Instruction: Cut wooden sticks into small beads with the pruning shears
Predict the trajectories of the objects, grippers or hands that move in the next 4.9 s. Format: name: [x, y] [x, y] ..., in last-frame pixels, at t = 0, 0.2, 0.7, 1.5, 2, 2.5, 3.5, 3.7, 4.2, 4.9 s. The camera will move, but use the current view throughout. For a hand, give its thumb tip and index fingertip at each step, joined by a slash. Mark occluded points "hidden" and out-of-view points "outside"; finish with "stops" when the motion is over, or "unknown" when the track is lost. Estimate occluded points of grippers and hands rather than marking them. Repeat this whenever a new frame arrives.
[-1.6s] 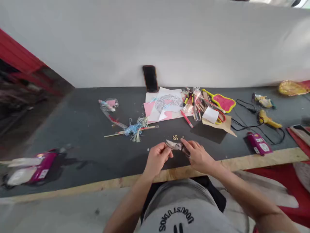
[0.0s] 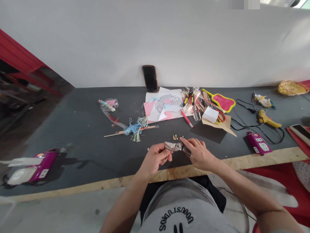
pruning shears with red and white handles: [182, 147] [181, 149] [182, 145] [181, 147] [182, 147] [181, 146] [198, 132] [198, 133] [200, 136] [200, 136]
short wooden stick piece: hidden hidden hidden hidden hidden hidden hidden hidden [164, 141] [174, 144]
left hand: [173, 149]/[171, 154] [173, 156]/[171, 158] [172, 146]/[172, 149] [174, 147]/[171, 151] [174, 145]/[172, 150] [175, 146]/[172, 150] [167, 143]/[166, 144] [165, 143]/[166, 141] [165, 143]/[165, 142] [175, 145]/[175, 148]
right hand: [189, 154]/[180, 139] [189, 155]/[177, 140] [190, 155]/[181, 140] [190, 157]/[181, 142] [188, 157]/[181, 145] [188, 156]/[181, 141] [199, 140]/[199, 128] [197, 139]/[198, 130] [183, 138]/[182, 141] [178, 144]/[174, 144]

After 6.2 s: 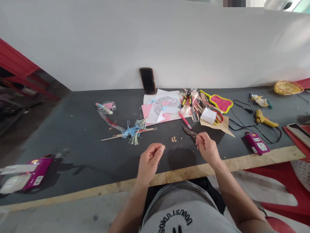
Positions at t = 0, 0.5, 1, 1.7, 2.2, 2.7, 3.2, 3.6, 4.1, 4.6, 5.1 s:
short wooden stick piece: [164, 147] [162, 148] [161, 151] [155, 151] [142, 155] [158, 135] [170, 133] [169, 134] stops
left hand: [163, 147]/[165, 150] [160, 148]/[162, 149] [159, 150]/[162, 152] [154, 151]/[156, 153] [140, 155]/[143, 155] [160, 137]/[159, 137] [171, 134]/[171, 137] [171, 136]/[172, 137] [171, 136]/[171, 139] stops
right hand: [198, 138]/[194, 139] [199, 145]/[197, 135] [184, 139]/[183, 139] [179, 139]/[175, 137] [210, 150]/[207, 147] [202, 141]/[194, 132] [173, 134]/[170, 134] [172, 134]/[170, 135] [172, 134]/[169, 137] stops

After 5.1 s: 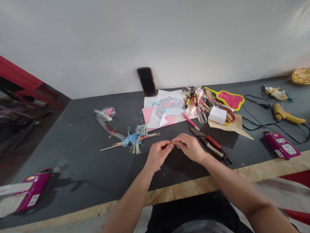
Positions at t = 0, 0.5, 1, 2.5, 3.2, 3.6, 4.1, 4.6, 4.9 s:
pruning shears with red and white handles: [206, 140] [206, 140] [206, 140] [194, 132] [187, 135] [186, 139] [185, 140] stops
short wooden stick piece: [173, 142] [173, 142] [173, 141] [166, 136] [165, 135] [166, 137] [166, 140] hidden hidden
left hand: [175, 144]/[176, 146] [174, 144]/[177, 145] [174, 142]/[174, 143] [167, 137]/[167, 137] [167, 136]/[167, 136] [167, 137]/[168, 139] [168, 140]/[170, 143] [169, 142]/[170, 147] [171, 142]/[172, 148]
right hand: [176, 141]/[172, 144] [176, 141]/[172, 144] [206, 133]/[199, 132] [192, 138]/[189, 137] [191, 142]/[186, 139] [193, 146]/[188, 143] [193, 146]/[188, 143] [194, 148]/[185, 135] [191, 146]/[183, 135]

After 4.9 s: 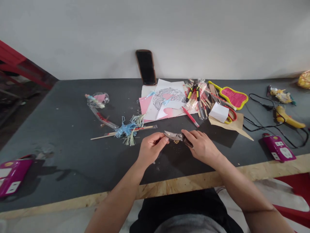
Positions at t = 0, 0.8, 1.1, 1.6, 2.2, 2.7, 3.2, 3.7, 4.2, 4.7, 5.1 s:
pruning shears with red and white handles: [183, 138] [182, 137] [183, 138] [187, 143] [187, 143] [187, 143] [187, 143] [187, 143] [187, 143] [186, 141] [183, 139]
brown paper sheet: [235, 126] [235, 126] [235, 126] [235, 126] [220, 124] [225, 130] [236, 130] [229, 138] stops
small white paper: [219, 113] [219, 113] [219, 113] [219, 113] [216, 112] [216, 122] [219, 119] [214, 125] stops
scissors with yellow and red handles: [231, 114] [231, 114] [231, 114] [231, 114] [231, 114] [231, 114] [226, 106] [219, 117] stops
left hand: [168, 138]/[168, 144] [167, 137]/[167, 142] [167, 137]/[166, 146] [165, 134]/[165, 138] [167, 134]/[166, 138] [167, 134]/[167, 137] [167, 135]/[167, 139] [169, 136]/[168, 138] [169, 136]/[169, 138] [170, 137]/[170, 143] [164, 136]/[165, 144]
right hand: [188, 142]/[181, 131] [188, 140]/[180, 128] [189, 142]/[181, 129] [203, 133]/[199, 121] [220, 116]/[220, 113] [220, 124]/[219, 127] [228, 114]/[227, 116] [218, 124]/[219, 127] [211, 130]/[212, 123] [186, 150]/[186, 142] [188, 145]/[185, 145]

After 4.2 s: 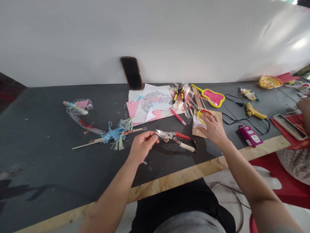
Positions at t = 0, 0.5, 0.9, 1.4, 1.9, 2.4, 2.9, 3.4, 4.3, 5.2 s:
left hand: [158, 134]/[159, 137] [159, 136]/[160, 142] [154, 135]/[156, 143] [156, 137]/[155, 147] [158, 137]/[159, 140] [159, 140]/[159, 147] [159, 137]/[159, 141] [159, 139]/[158, 148] [160, 140]/[159, 149] [159, 139]/[160, 144]
right hand: [196, 127]/[197, 120] [176, 147]/[175, 139] [177, 142]/[174, 142] [174, 141]/[170, 129] [178, 139]/[172, 128] [177, 139]/[171, 127] [178, 138]/[172, 129] [176, 138]/[169, 128] [178, 138]/[170, 127] [179, 137]/[171, 126]

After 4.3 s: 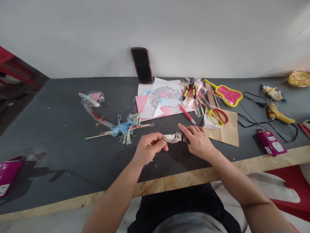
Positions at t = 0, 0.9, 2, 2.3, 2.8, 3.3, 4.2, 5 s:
left hand: [167, 140]/[166, 148] [167, 138]/[167, 143] [166, 137]/[167, 139] [166, 138]/[166, 144] [168, 138]/[165, 144] [163, 134]/[164, 136] [165, 135]/[165, 140] [166, 136]/[165, 143]
right hand: [186, 138]/[178, 125] [187, 137]/[179, 124] [187, 137]/[180, 126] [187, 137]/[178, 125] [187, 139]/[179, 131] [184, 140]/[183, 135] [189, 140]/[181, 133] [189, 142]/[183, 131]

